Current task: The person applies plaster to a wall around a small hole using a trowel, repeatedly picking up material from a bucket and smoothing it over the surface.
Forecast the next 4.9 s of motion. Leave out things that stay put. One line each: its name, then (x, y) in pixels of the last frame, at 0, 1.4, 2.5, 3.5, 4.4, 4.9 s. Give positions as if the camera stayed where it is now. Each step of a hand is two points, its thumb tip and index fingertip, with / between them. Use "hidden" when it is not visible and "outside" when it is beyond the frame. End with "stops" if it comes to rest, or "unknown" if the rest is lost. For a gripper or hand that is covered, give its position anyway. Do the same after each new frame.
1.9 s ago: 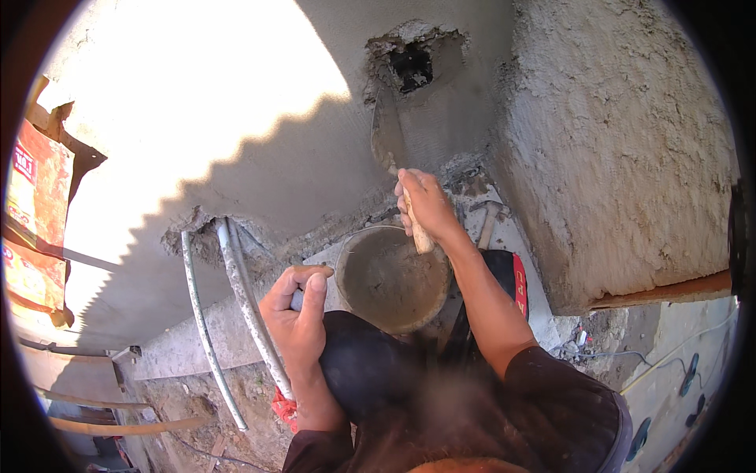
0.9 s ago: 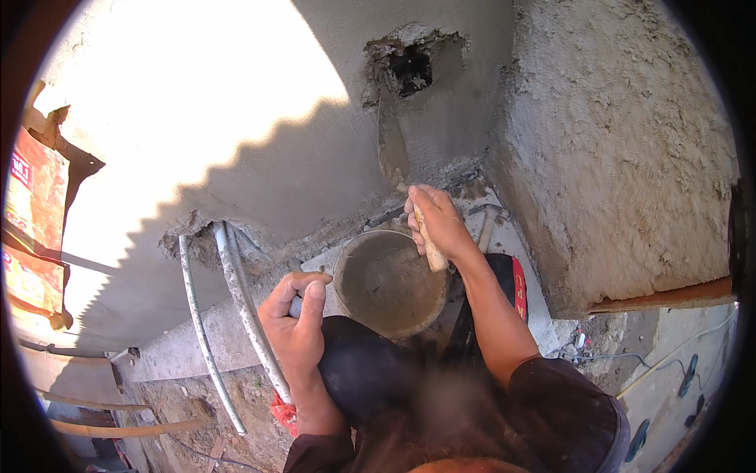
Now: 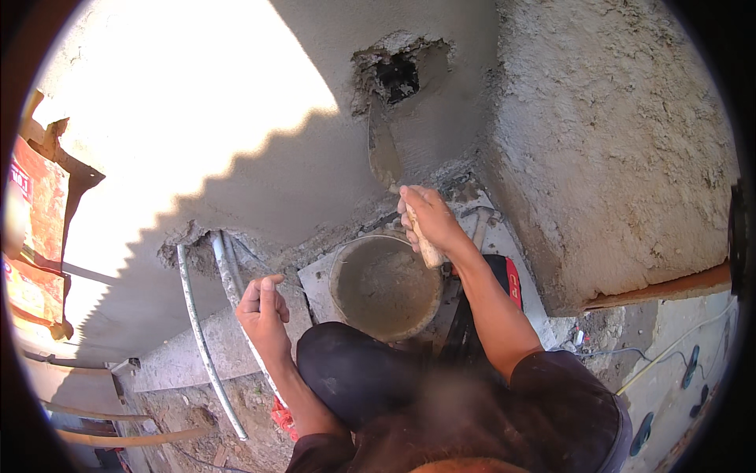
pointed trowel with wooden handle: (390, 177) (415, 298) (541, 204) (398, 170) (387, 175) (359, 145)
round bucket of plaster: (385, 287) (385, 273) (348, 283) stops
left hand: (264, 277)/(280, 280) (364, 267)/(355, 256) (251, 327)/(260, 323) (322, 303)/(323, 310) stops
right hand: (406, 186)/(408, 209) (441, 317)/(452, 308) (457, 227)/(471, 203) (410, 196)/(401, 208) (396, 197)/(395, 211) (370, 162)/(361, 183)

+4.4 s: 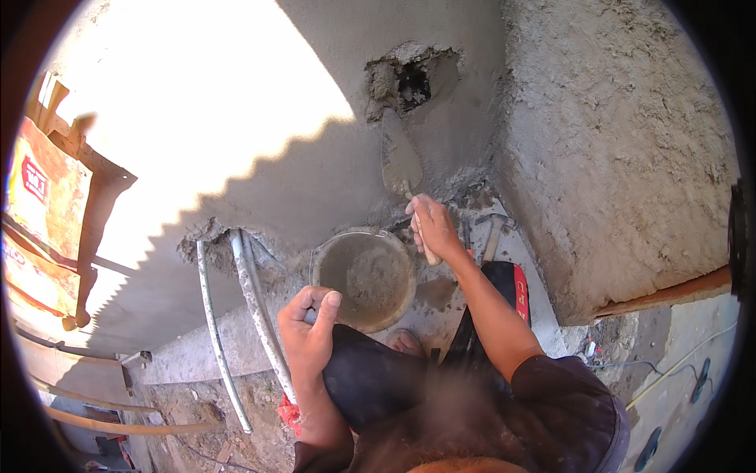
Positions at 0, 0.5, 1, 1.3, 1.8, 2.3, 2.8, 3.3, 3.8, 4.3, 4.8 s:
pointed trowel with wooden handle: (404, 180) (377, 150) (388, 174) (393, 179) (394, 177) (375, 167) (319, 126) (413, 193) (448, 247) (440, 311) (420, 266)
round bucket of plaster: (364, 279) (364, 279) (364, 279) (364, 279) (364, 279) (364, 279) (364, 279) (364, 279) (374, 273) (414, 273) (370, 279)
left hand: (337, 295)/(337, 303) (337, 294)/(337, 302) (338, 298)/(337, 304) (340, 292)/(339, 299) (343, 292)/(343, 300) (309, 292)/(317, 300) (255, 299)/(276, 310) (269, 290)/(287, 297) (334, 271)/(338, 274) (393, 260)/(383, 257) (304, 297)/(322, 302)
right hand: (412, 201)/(411, 215) (386, 167)/(377, 187) (394, 195)/(385, 210) (399, 202)/(402, 213) (403, 194)/(402, 214) (382, 177)/(363, 192) (324, 136)/(305, 157) (417, 212)/(424, 216) (473, 285)/(481, 269) (472, 330)/(476, 323) (436, 308)/(426, 306)

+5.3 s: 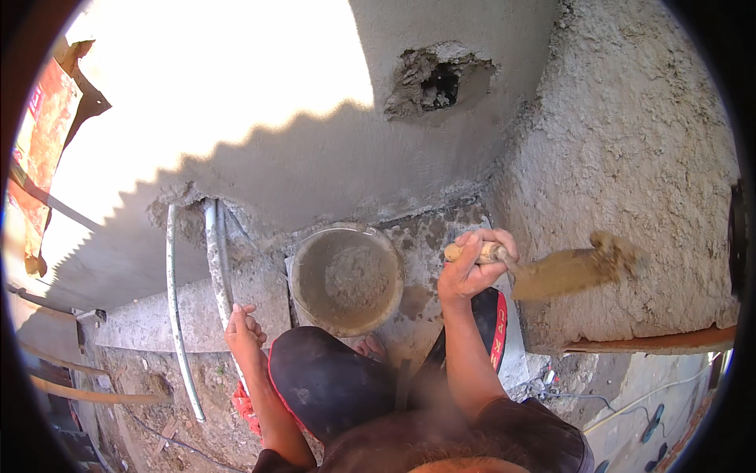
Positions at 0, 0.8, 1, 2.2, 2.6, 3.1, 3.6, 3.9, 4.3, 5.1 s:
pointed trowel with wooden handle: (543, 278) (474, 93) (442, 57) (451, 153) (394, 162) (404, 181) (340, 126) (350, 141) (338, 132) (377, 138)
left hand: (234, 303)/(252, 308) (452, 361)/(443, 356) (444, 366)/(434, 361) (430, 371)/(423, 361) (419, 356)/(413, 348) (417, 351)/(411, 344) (385, 359)/(385, 351) (386, 360)/(383, 353) (388, 358)/(382, 352) (388, 354)/(385, 350)
right hand: (461, 233)/(479, 227) (516, 107)/(519, 89) (486, 53)/(484, 34) (451, 172)/(445, 186) (399, 184)/(409, 185) (400, 201)/(398, 210) (330, 149)/(309, 167) (334, 164)/(315, 181) (334, 152)/(313, 172) (361, 156)/(340, 176)

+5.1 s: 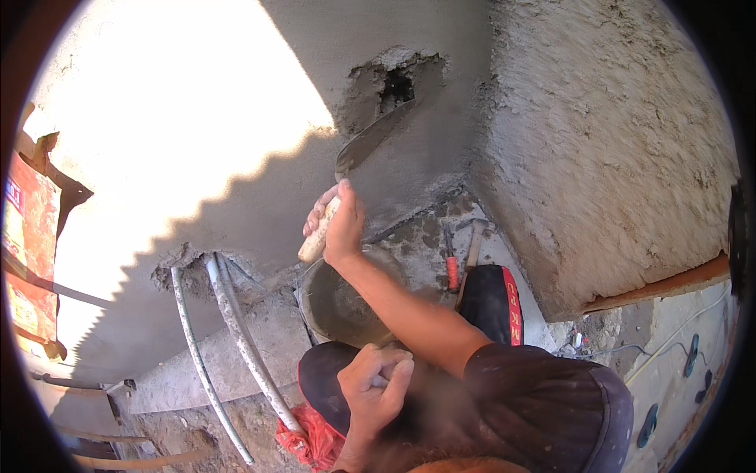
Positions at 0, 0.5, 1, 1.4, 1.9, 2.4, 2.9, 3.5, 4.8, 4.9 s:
pointed trowel with wooden handle: (348, 160) (330, 180) (377, 189) (401, 207) (420, 242) (405, 260) (399, 295) (402, 280) (416, 298) (433, 270)
round bucket of plaster: (348, 307) (348, 307) (348, 307) (348, 307) (348, 307) (348, 307) (376, 288) (382, 288) (382, 280) (368, 281)
left hand: (408, 363)/(404, 359) (417, 357)/(411, 353) (426, 352)/(421, 350) (433, 354)/(425, 352) (253, 354)/(272, 348) (311, 335)/(320, 334) (345, 275)/(344, 264) (352, 272)/(352, 260) (333, 261)/(342, 256) (312, 272)/(326, 266)
right hand: (338, 181)/(323, 205) (341, 199)/(347, 212) (395, 201)/(405, 205) (418, 221)/(431, 221) (458, 261)/(464, 247) (442, 274)/(443, 255) (438, 290)/(435, 283) (431, 292)/(441, 287) (455, 306)/(459, 295) (469, 280)/(473, 266)

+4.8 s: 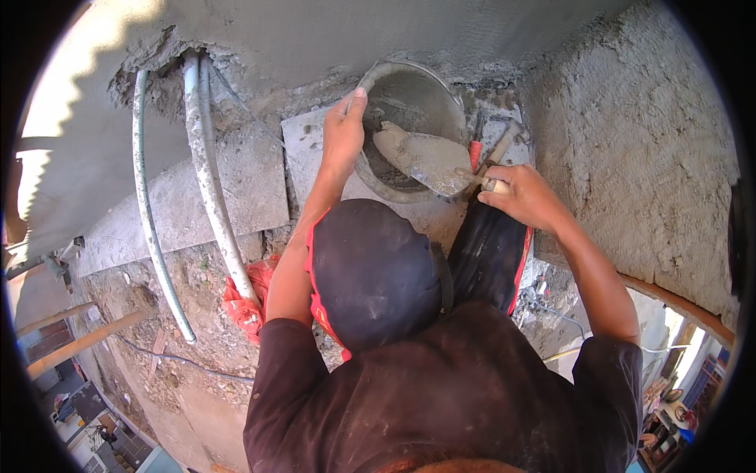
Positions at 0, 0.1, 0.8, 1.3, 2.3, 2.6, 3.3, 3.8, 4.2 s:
pointed trowel with wooden handle: (443, 166) (476, 143) (585, 296) (645, 41) outside (643, 5) (643, 15) hidden hidden
round bucket of plaster: (409, 130) (388, 127) (368, 135) (373, 132) (397, 140) stops
left hand: (361, 87)/(367, 89) (323, 95)/(339, 95) (299, 121)/(319, 121) (305, 118)/(324, 116) (515, 41)/outside (521, 47)/outside (504, 47)/(502, 6) stops
right hand: (486, 192)/(491, 184) (512, 173)/(520, 161) (647, 298)/(651, 270) (689, 85)/(693, 86) unknown

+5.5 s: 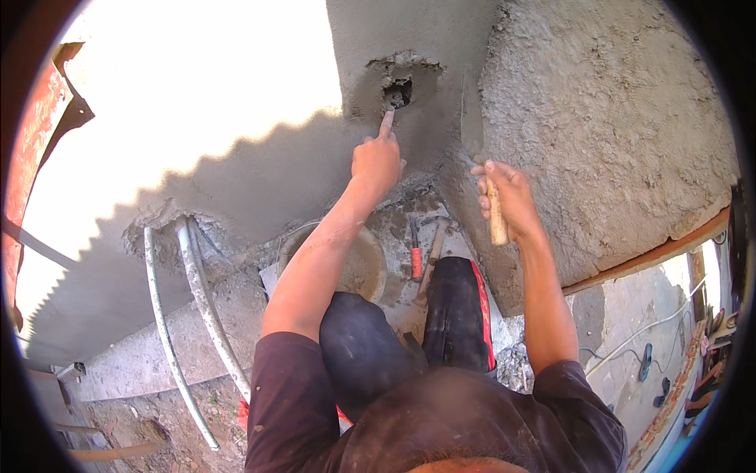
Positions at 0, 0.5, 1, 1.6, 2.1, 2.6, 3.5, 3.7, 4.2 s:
pointed trowel with wooden handle: (468, 154) (361, 96) (380, 124) (375, 109) (358, 90) (352, 85) (363, 96) (349, 75) (464, 227)
left hand: (401, 164)/(386, 139) (389, 158)/(383, 139) (391, 164)/(379, 139) (391, 158)/(384, 132) (383, 159)/(373, 138) (389, 163)/(375, 148) (384, 156)/(368, 146) (397, 163)/(379, 147) (371, 188)/(363, 165)
right hand: (485, 160)/(479, 170) (356, 101)/(334, 110) (390, 136)/(368, 146) (383, 114)/(360, 121) (359, 98)/(340, 106) (343, 95)/(324, 105) (364, 104)/(344, 114) (323, 82)/(303, 97) (479, 244)/(473, 258)

